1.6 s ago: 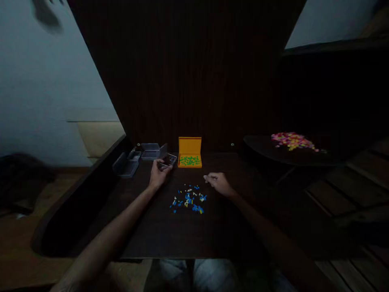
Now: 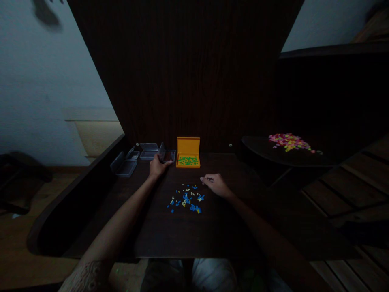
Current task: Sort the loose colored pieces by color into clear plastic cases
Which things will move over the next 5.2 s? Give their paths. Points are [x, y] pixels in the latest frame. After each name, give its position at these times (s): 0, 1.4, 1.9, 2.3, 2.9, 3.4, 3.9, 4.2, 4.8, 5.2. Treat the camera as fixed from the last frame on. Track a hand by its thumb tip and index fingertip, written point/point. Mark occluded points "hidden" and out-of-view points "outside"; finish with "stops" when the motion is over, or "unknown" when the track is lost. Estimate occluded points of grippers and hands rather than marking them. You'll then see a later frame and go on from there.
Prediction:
clear hinged plastic case: [149, 152] [144, 161] [165, 159] [190, 165] [192, 165] [190, 174] [185, 168] [181, 165] stops
left hand: [171, 162]/[161, 157] [148, 171]/[151, 169] [167, 172]/[172, 170] [188, 177]/[193, 177] [182, 171]/[182, 166] [184, 181]/[187, 164] [182, 177]/[180, 159] stops
right hand: [200, 179]/[203, 186] [200, 179]/[203, 186] [201, 174]/[200, 177] [200, 171]/[198, 167] [201, 166]/[199, 173] [199, 171]/[197, 176] [199, 174]/[197, 170] [196, 187]/[194, 186] [197, 183]/[195, 184] [194, 189]/[195, 188]

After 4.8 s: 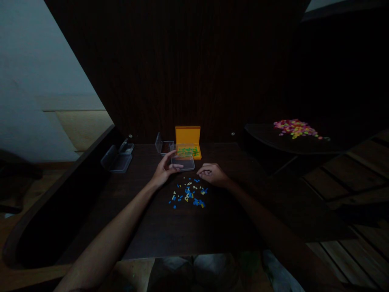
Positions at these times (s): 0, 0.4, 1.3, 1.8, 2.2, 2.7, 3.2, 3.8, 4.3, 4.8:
right hand: [199, 175]/[197, 177] [196, 182]/[197, 181] [196, 176]/[199, 177] [197, 178]/[200, 177] [197, 177]/[198, 178] [198, 178]/[197, 178] [200, 179]/[199, 179] [198, 182]/[200, 182] [200, 181]/[200, 181] [195, 184]/[189, 180]

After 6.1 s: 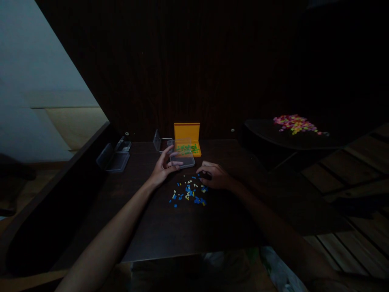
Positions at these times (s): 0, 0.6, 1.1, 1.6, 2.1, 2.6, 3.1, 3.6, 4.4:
clear hinged plastic case: [182, 156] [183, 156] [184, 157] [184, 157] [184, 157] [184, 156] [186, 156] [195, 164] [187, 156]
small bunch of blue pieces: hidden hidden hidden hidden hidden hidden hidden [201, 164] [191, 156]
left hand: [180, 167]/[173, 146] [180, 167]/[174, 145] [181, 168]/[175, 146] [181, 169]/[176, 147] [181, 168]/[177, 151] [182, 169]/[172, 159] [183, 169]/[172, 159] [194, 177]/[185, 163] [184, 167]/[175, 154]
right hand: [202, 179]/[197, 174] [201, 178]/[196, 176] [200, 179]/[200, 177] [201, 177]/[198, 177] [201, 178]/[199, 178] [201, 179]/[198, 178] [201, 175]/[200, 175] [201, 165]/[200, 166] [200, 172]/[199, 173]

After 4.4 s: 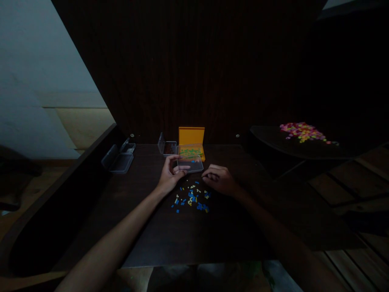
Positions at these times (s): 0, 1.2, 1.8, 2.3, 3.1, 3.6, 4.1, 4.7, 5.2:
clear hinged plastic case: [191, 161] [192, 163] [196, 168] [198, 170] [193, 166] stops
small bunch of blue pieces: [195, 161] [197, 165] [200, 171] [201, 172] [197, 168] stops
left hand: [188, 172]/[179, 159] [190, 175]/[182, 161] [193, 180]/[186, 164] [194, 181]/[188, 165] [190, 176]/[183, 162] stops
right hand: [203, 178]/[202, 179] [202, 173]/[201, 176] [201, 173]/[201, 176] [201, 174]/[200, 177] [213, 194]/[210, 194] [212, 195]/[207, 193] [210, 195]/[207, 196] [211, 193]/[208, 190] [212, 191]/[207, 190]

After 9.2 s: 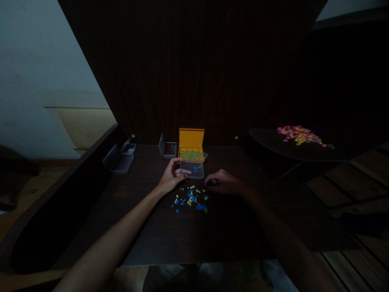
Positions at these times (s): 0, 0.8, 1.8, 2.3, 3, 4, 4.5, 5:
clear hinged plastic case: [193, 166] [193, 167] [193, 166] [193, 167] [188, 161] [171, 149] stops
small bunch of blue pieces: [196, 169] [196, 169] [196, 170] [195, 170] [190, 164] [176, 151] stops
left hand: [189, 176]/[183, 162] [189, 176]/[183, 163] [189, 177]/[183, 163] [189, 177]/[183, 163] [185, 171]/[177, 159] [175, 161]/[163, 152] [176, 162]/[164, 152] [178, 164]/[168, 153]
right hand: [209, 189]/[204, 186] [211, 190]/[208, 190] [208, 189]/[207, 186] [207, 189]/[206, 187] [208, 177]/[208, 177] [192, 167]/[191, 164] [192, 168]/[193, 168] [198, 171]/[199, 170]

